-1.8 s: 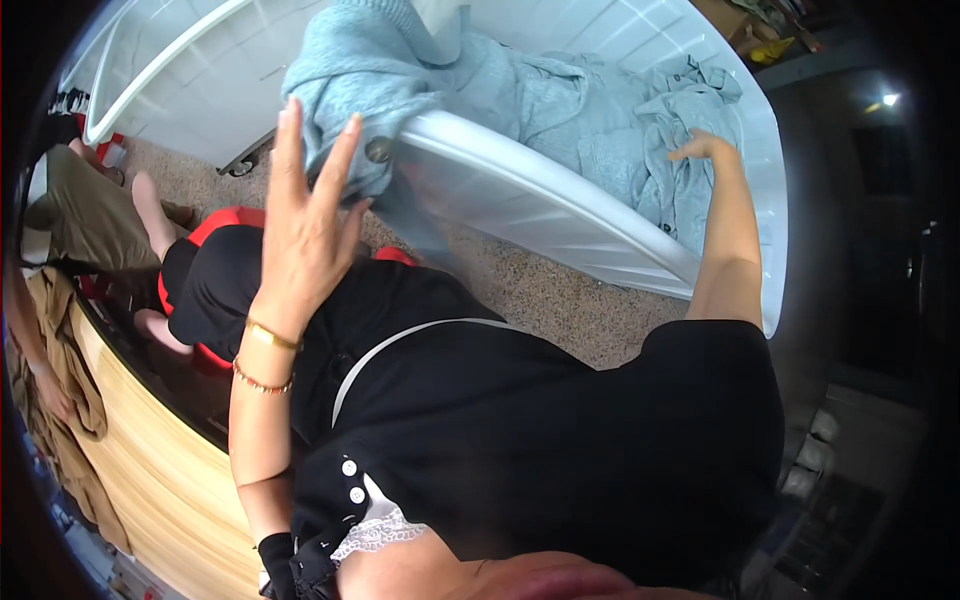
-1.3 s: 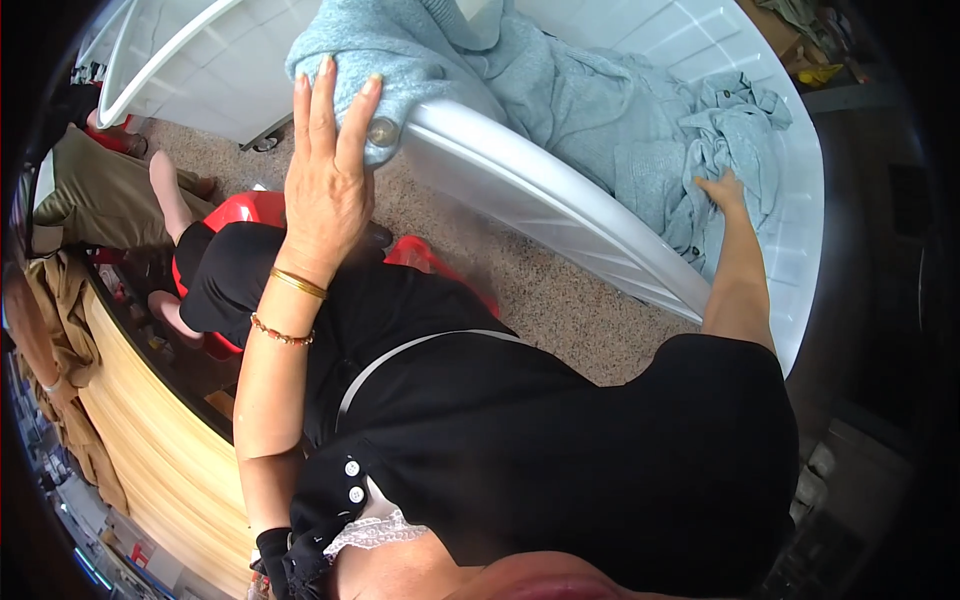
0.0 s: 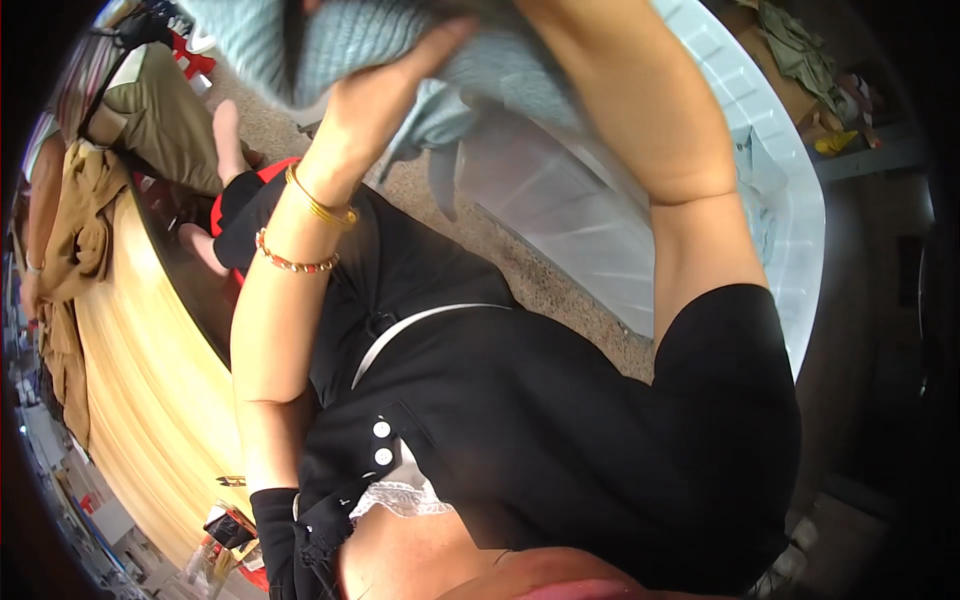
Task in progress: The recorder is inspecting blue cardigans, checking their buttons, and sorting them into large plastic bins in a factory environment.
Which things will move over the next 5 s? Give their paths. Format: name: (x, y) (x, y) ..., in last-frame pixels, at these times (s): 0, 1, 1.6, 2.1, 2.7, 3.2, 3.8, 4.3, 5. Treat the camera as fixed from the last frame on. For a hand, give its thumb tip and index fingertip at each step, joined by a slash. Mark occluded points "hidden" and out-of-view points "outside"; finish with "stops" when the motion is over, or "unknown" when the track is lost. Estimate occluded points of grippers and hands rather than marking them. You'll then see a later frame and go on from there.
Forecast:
light blue knit cardigan: (382, 45) (551, 49) outside (186, 218) (230, 193) (218, 157) (316, 234) (348, 231) (239, 288)
left hand: (469, 51)/(465, 32) (425, 121)/(435, 105) (256, 162)/(280, 117) (96, 371)/(87, 344) (81, 372)/(75, 357) (181, 295)/(199, 272) (232, 275)/(235, 269) (259, 268)/(263, 285) (136, 280)/(115, 247)

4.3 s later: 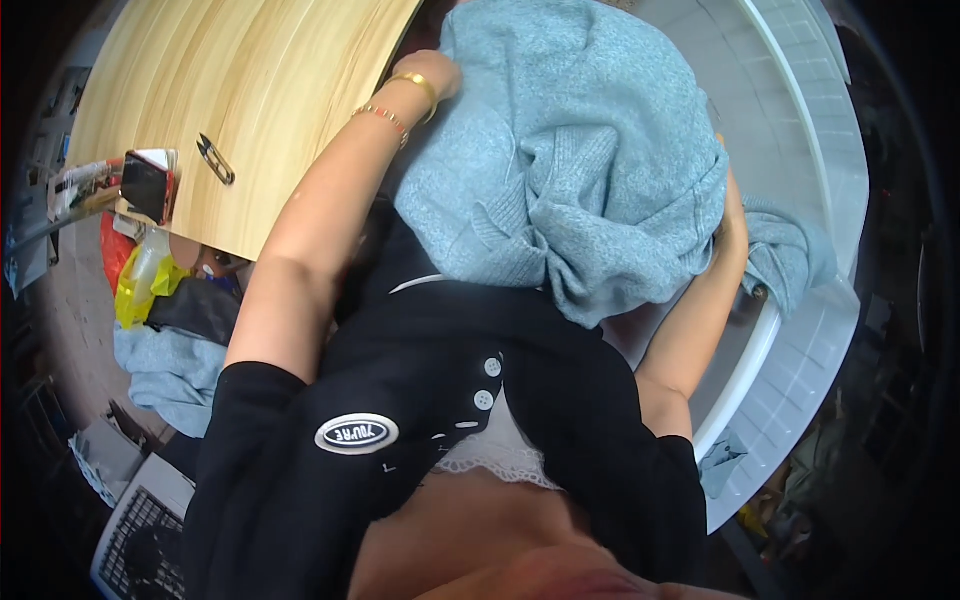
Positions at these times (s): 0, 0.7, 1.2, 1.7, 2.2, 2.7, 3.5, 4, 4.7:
light blue knit cardigan: (562, 165) (626, 177) (585, 160) (531, 153) (542, 159) (561, 153) (526, 153) (509, 164) (622, 201)
left hand: (462, 69)/(436, 77) outside (454, 63)/(467, 42) (361, 66)/(365, 62) (367, 58)/(371, 61) (330, 104)/(335, 112) (154, 8)/outside (193, 9)/(210, 9) (187, 10)/outside
right hand: (712, 137)/(682, 139) (780, 309)/(793, 278) (632, 272)/(619, 231) (609, 150)/(613, 116) (662, 164)/(667, 145) (789, 213)/(806, 193) (887, 307)/(887, 289) (868, 282)/(865, 265) (881, 229)/(889, 194)

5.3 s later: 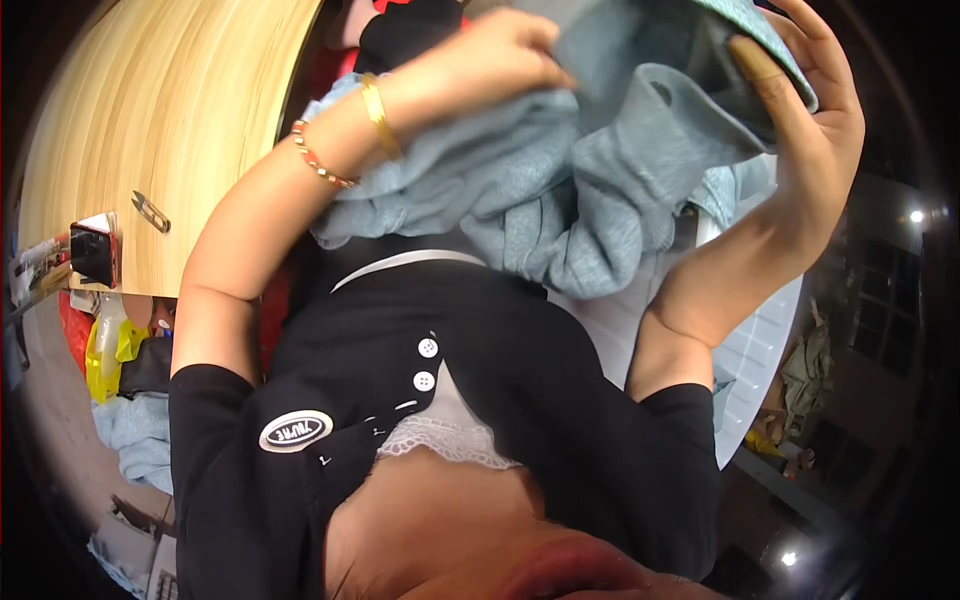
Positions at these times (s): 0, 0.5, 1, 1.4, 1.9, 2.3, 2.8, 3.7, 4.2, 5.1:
light blue knit cardigan: (578, 172) (530, 138) (502, 132) (494, 133) (483, 114) (447, 113) (459, 119) (460, 136) stops
left hand: (566, 87)/(547, 81) outside (394, 28)/outside (360, 46)/(353, 36) (400, 72)/(399, 68) (403, 86)/(392, 85) (457, 63)/(466, 59) (456, 109)/(444, 57) (438, 107)/(442, 67) (432, 109)/(441, 76)
right hand: (737, 49)/outside (728, 144)/(731, 112) (699, 99)/(700, 93) (673, 94)/(673, 77) (624, 76)/(629, 54) (474, 121)/(468, 107) (479, 110)/(470, 91) (486, 91)/(467, 68) (489, 90)/(448, 51) (491, 100)/(481, 72)

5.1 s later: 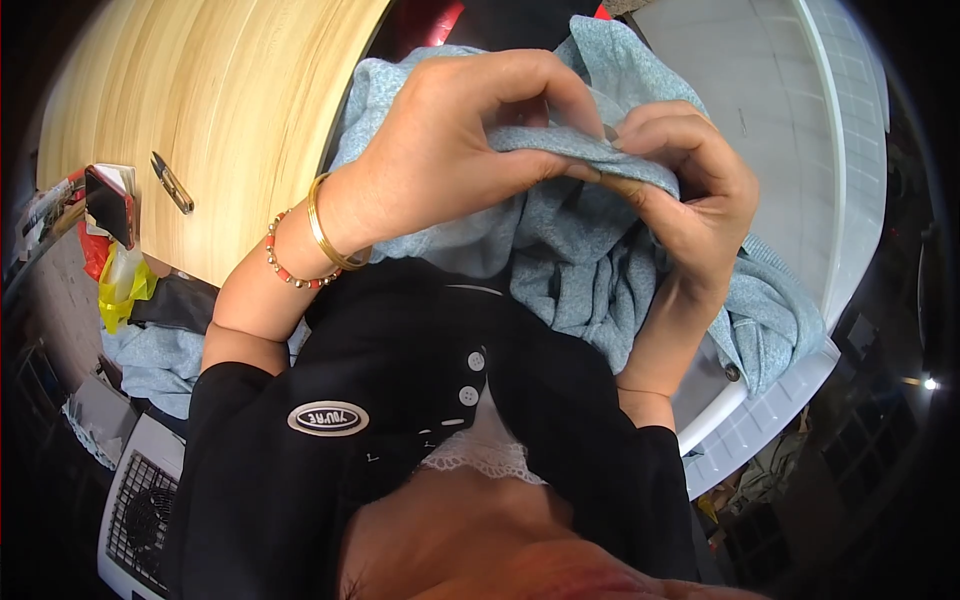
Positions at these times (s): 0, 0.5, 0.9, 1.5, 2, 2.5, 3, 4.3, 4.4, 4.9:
light blue knit cardigan: (567, 225) (568, 226) (580, 222) (563, 192) (546, 190) (596, 225) (556, 229) (558, 230) (554, 219) (580, 208)
left hand: (548, 162)/(577, 127) (528, 147)/(571, 136) (549, 140)/(600, 125) (449, 83)/(460, 69) (397, 70)/(401, 71) (631, 166)/(638, 134) (562, 169)/(589, 94) (542, 169)/(571, 147) (533, 157)/(567, 135) (449, 131)/(478, 98)
right hand: (625, 178)/(630, 141) (633, 182)/(633, 147) (637, 173)/(648, 143) (757, 216)/(758, 192) (755, 228)/(765, 208) (635, 290)/(636, 273) (625, 191)/(631, 156) (632, 190)/(640, 161) (626, 180)/(635, 154) (684, 193)/(699, 176)

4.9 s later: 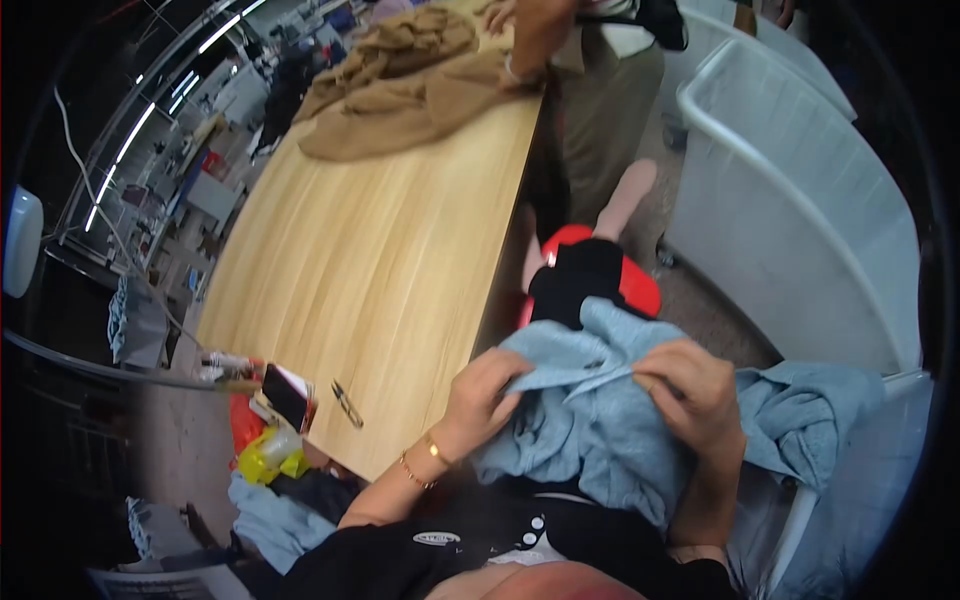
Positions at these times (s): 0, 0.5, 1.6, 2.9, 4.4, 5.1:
light blue knit cardigan: (593, 412) (593, 414) (571, 438) (576, 422) (585, 427) (585, 415)
left hand: (520, 388)/(530, 366) (485, 402)/(493, 397) (601, 425)/(605, 420) (590, 430)/(593, 402) (591, 403)/(593, 386) (499, 409)/(494, 400)
right hand: (647, 377)/(645, 363) (679, 430)/(685, 411) (614, 446)/(592, 446) (616, 415)/(619, 389) (623, 400)/(630, 388) (704, 421)/(704, 411)

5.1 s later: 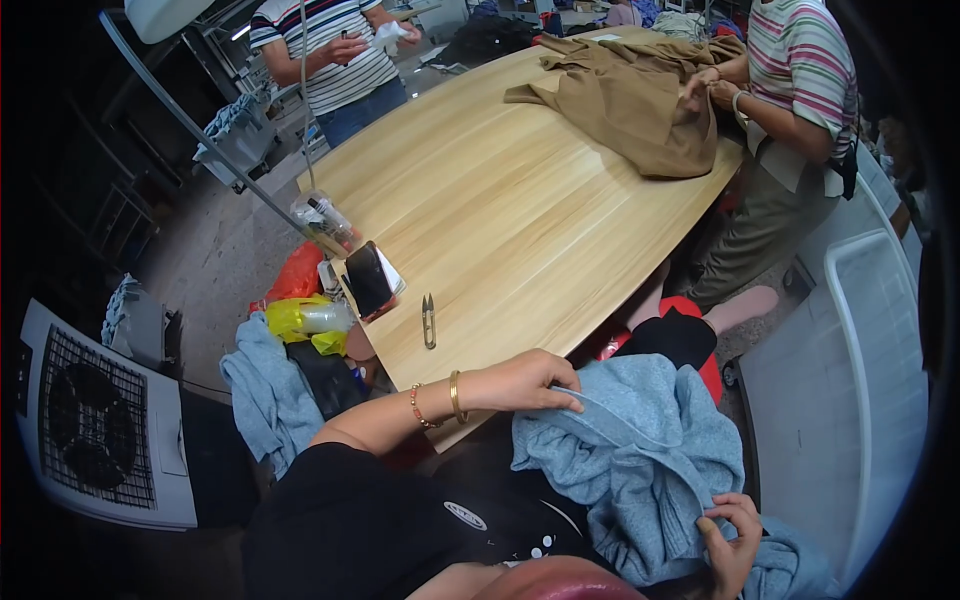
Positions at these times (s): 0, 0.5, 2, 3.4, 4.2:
light blue knit cardigan: (638, 457) (638, 461) (648, 433) (634, 425) (638, 426)
left hand: (580, 410)/(574, 401) (581, 407)/(575, 407) (650, 480)/(665, 436) (636, 473)/(651, 450) (641, 468)/(653, 451)
right hand: (712, 519)/(716, 511) (722, 513)/(734, 499) (671, 471)/(670, 452) (654, 474)/(672, 454) (656, 469)/(671, 454)

